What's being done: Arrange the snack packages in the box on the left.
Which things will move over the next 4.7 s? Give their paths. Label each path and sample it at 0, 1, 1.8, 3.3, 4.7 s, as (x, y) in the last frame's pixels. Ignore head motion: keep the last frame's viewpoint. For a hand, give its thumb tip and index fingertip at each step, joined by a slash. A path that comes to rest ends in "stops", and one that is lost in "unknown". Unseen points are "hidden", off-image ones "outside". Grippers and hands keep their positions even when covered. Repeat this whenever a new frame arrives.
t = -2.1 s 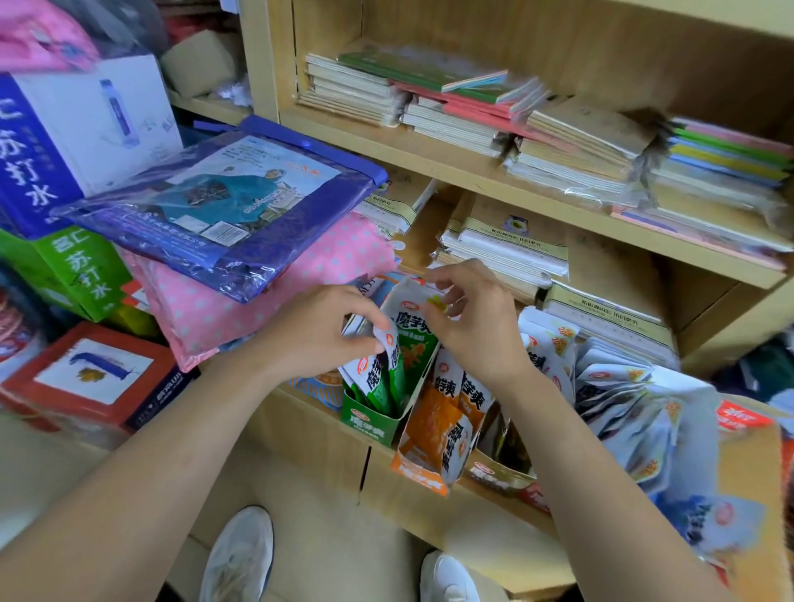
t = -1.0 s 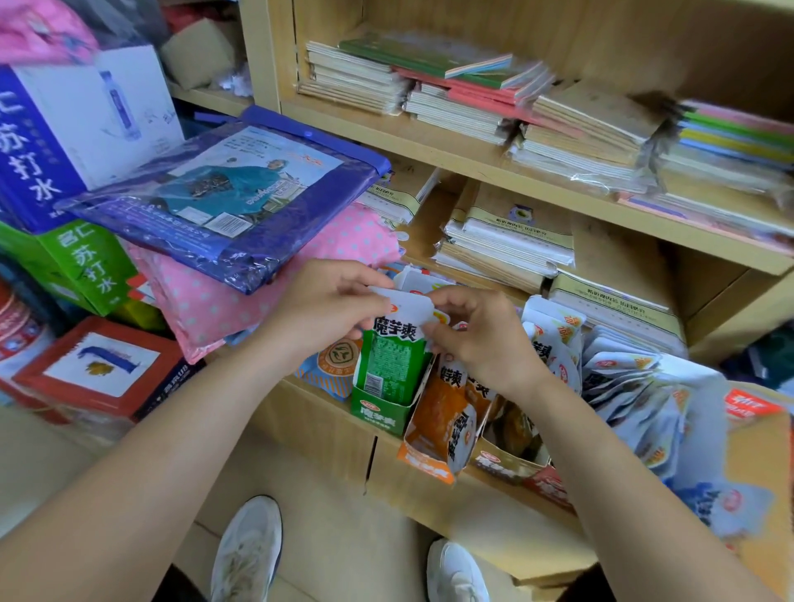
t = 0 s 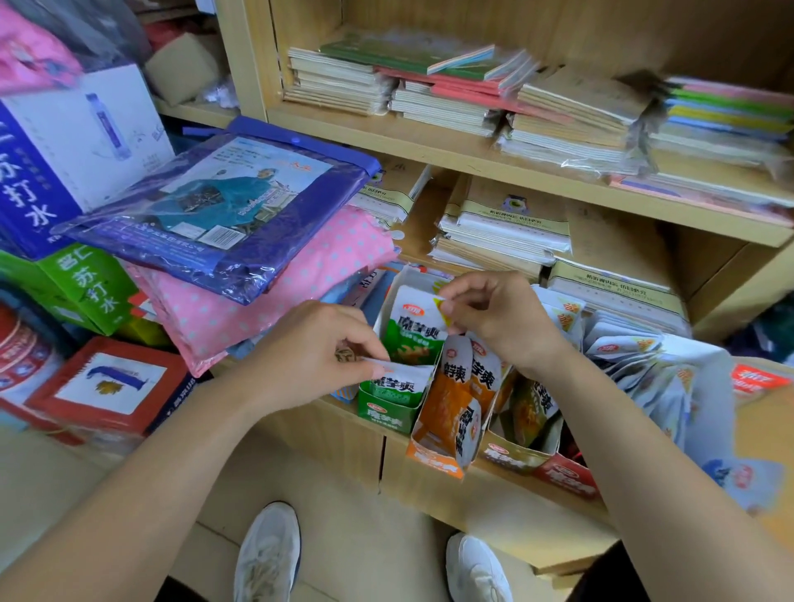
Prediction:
green snack packets: (397, 385) (396, 403) (396, 401) (399, 396) (400, 371)
green snack packet: (416, 330) (410, 339) (407, 353) (410, 339) hidden
left hand: (385, 369)/(388, 361) (356, 406)/(369, 405) (365, 394)/(385, 385) (378, 379)/(388, 386) (389, 396)/(394, 341)
right hand: (445, 306)/(442, 303) (449, 304)/(438, 300) (418, 334)/(413, 315) (436, 309)/(437, 319) (437, 278)/(434, 269)

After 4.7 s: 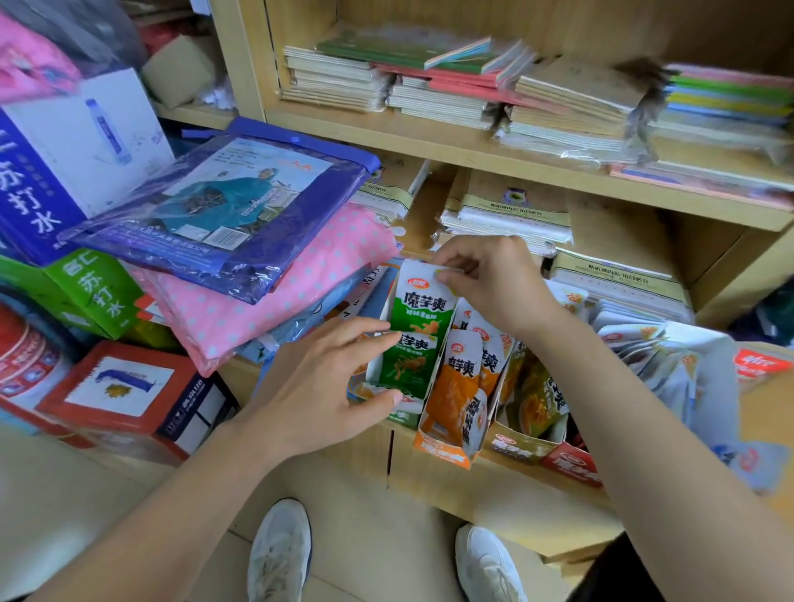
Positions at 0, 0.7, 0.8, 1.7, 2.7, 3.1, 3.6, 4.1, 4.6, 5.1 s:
green snack packets: (407, 365) (403, 382) (403, 377) (406, 331) (405, 342) (439, 341) stops
orange snack packet: (462, 416) (462, 416) (462, 416) (462, 416) (462, 416) (462, 416) (472, 411) (483, 367) (462, 390) (458, 429)
left hand: (397, 390)/(400, 335) (385, 356)/(385, 357) (382, 350)/(382, 351) (387, 291)/(385, 266) (412, 351)/(380, 336) (393, 337)/(382, 303) (394, 411)/(395, 398) (436, 382)/(440, 343) (459, 369)/(454, 360) (448, 423)/(444, 414)
right hand: (441, 272)/(437, 264) (446, 311)/(431, 304) (452, 306)/(436, 297) (439, 298)/(435, 291) (419, 342)/(423, 283) (470, 287)/(461, 267) (482, 417)/(495, 393) (500, 311)/(501, 289) (516, 293)/(507, 289) (500, 340)/(487, 318)

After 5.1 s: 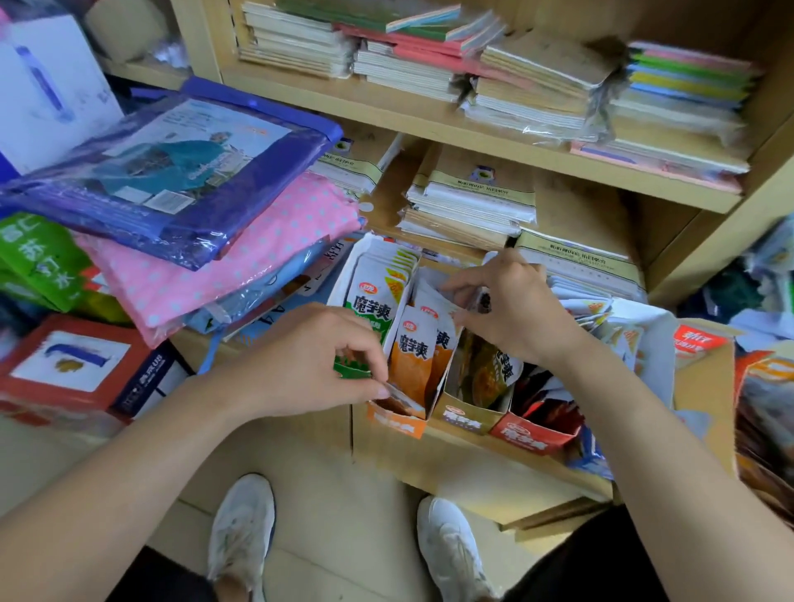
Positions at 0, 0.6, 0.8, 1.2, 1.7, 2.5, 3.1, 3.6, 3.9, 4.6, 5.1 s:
orange snack packet: (399, 397) (396, 395) (396, 397) (393, 391) (383, 394) (388, 381) (387, 376) (386, 366) (389, 376) (411, 365) (419, 360)
orange snack packet: (413, 350) hidden hidden hidden hidden (417, 342) (424, 337) (426, 323) hidden hidden hidden
left hand: (391, 391)/(387, 383) (372, 396)/(389, 392) (368, 391)/(387, 390) (368, 387)/(385, 386) (356, 385)/(367, 386) (355, 370)/(383, 346) (369, 367)/(381, 361) (350, 364)/(368, 350) (359, 367)/(385, 355) (415, 322)/(403, 320) (426, 315)/(411, 299)
right hand: (452, 313)/(440, 291) (449, 352)/(447, 334) (411, 414)/(413, 375) (469, 292)/(463, 293) (396, 429)/(394, 379) (439, 326)/(427, 324) (444, 311)/(434, 299) (451, 295)/(437, 262) (401, 353)/(384, 318) (462, 296)/(449, 281) (453, 315)/(444, 276)

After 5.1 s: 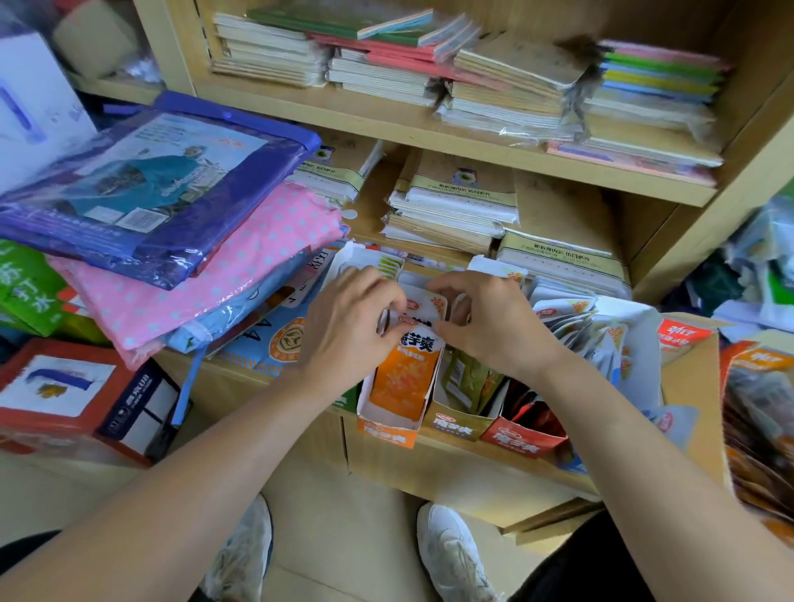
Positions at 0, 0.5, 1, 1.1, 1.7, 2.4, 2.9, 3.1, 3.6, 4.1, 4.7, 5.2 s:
orange snack packet: (407, 369) (406, 363) (409, 358) (409, 359) (410, 361) (412, 354) (404, 376) (405, 378) (401, 379) (414, 346) (408, 360) (417, 384)
left hand: (410, 323)/(394, 308) (406, 359)/(396, 268) (407, 355)/(400, 266) (405, 357)/(400, 269) (404, 322)/(400, 315) (408, 298)/(403, 294) (408, 337)/(415, 278) (410, 346)/(420, 284) (385, 368)/(428, 290) (415, 338)/(423, 268) (403, 355)/(422, 256) (468, 350)/(476, 283)
right hand: (437, 322)/(426, 283) (434, 324)/(428, 276) (425, 336)/(416, 272) (427, 332)/(425, 259) (429, 327)/(432, 275) (429, 327)/(431, 273) (453, 299)/(446, 265) (506, 274)/(495, 263) (508, 399)/(495, 360) (508, 393)/(499, 363) (513, 375)/(515, 325) (512, 364)/(524, 303)

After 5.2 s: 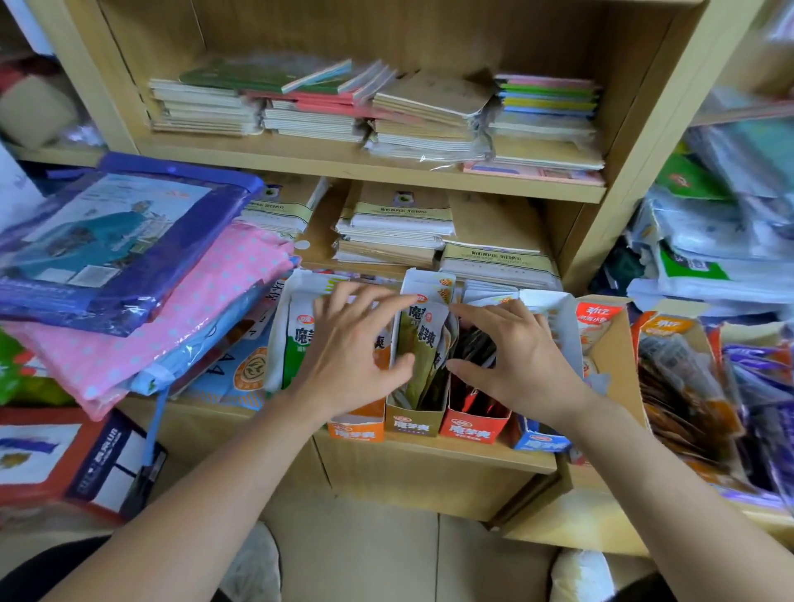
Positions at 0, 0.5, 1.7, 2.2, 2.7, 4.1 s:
olive-yellow snack packet: (419, 348) (428, 343) (471, 258) (460, 277) (430, 331) (428, 324)
olive-yellow snack packet: hidden hidden (402, 340) (409, 346) (416, 345) (419, 351)
left hand: (409, 353)/(409, 292) (432, 330)/(441, 295) (399, 325)/(398, 315) (410, 318)/(418, 322) (412, 330)/(419, 326) (404, 349)/(421, 339)
right hand: (449, 359)/(454, 304) (470, 329)/(456, 311) (509, 236)/(503, 237) (485, 261)/(479, 253) (439, 286)/(445, 287) (436, 321)/(444, 329)

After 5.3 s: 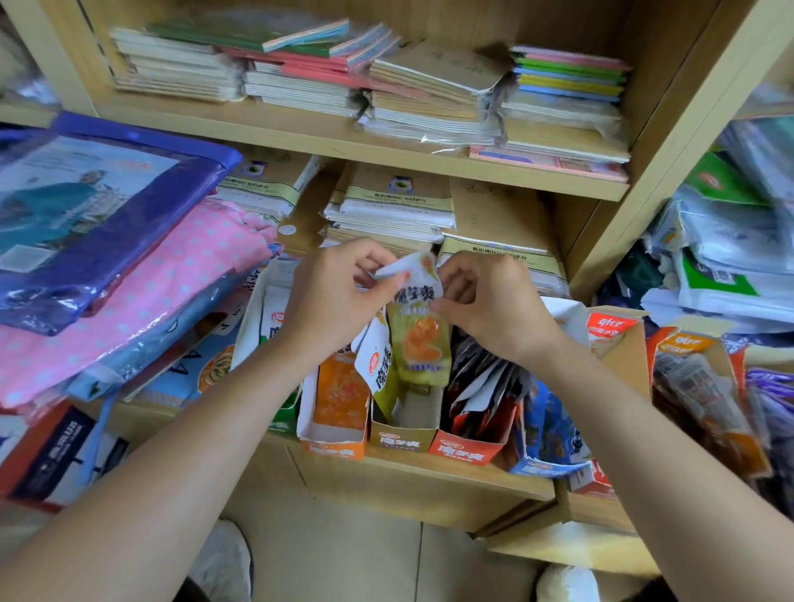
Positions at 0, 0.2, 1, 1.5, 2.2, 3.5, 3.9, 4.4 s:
olive-yellow snack packet: (381, 366) (381, 366) (406, 373) (429, 381) (431, 325) hidden hidden hidden
olive-yellow snack packet: hidden hidden hidden (380, 366) (400, 382) (409, 353) (409, 349) (427, 353)
left hand: (403, 276)/(395, 266) (351, 298)/(391, 284) (405, 325)/(401, 327) (389, 345)/(396, 320) (392, 347)/(402, 340) (409, 311)/(398, 296) (398, 332)/(395, 279) (467, 346)/(459, 319)
right hand: (435, 304)/(442, 290) (446, 295)/(455, 293) (435, 326)/(422, 320) (447, 350)/(440, 353) (440, 286)/(436, 276) (439, 310)/(432, 302) (462, 306)/(463, 288) (563, 310)/(559, 312)

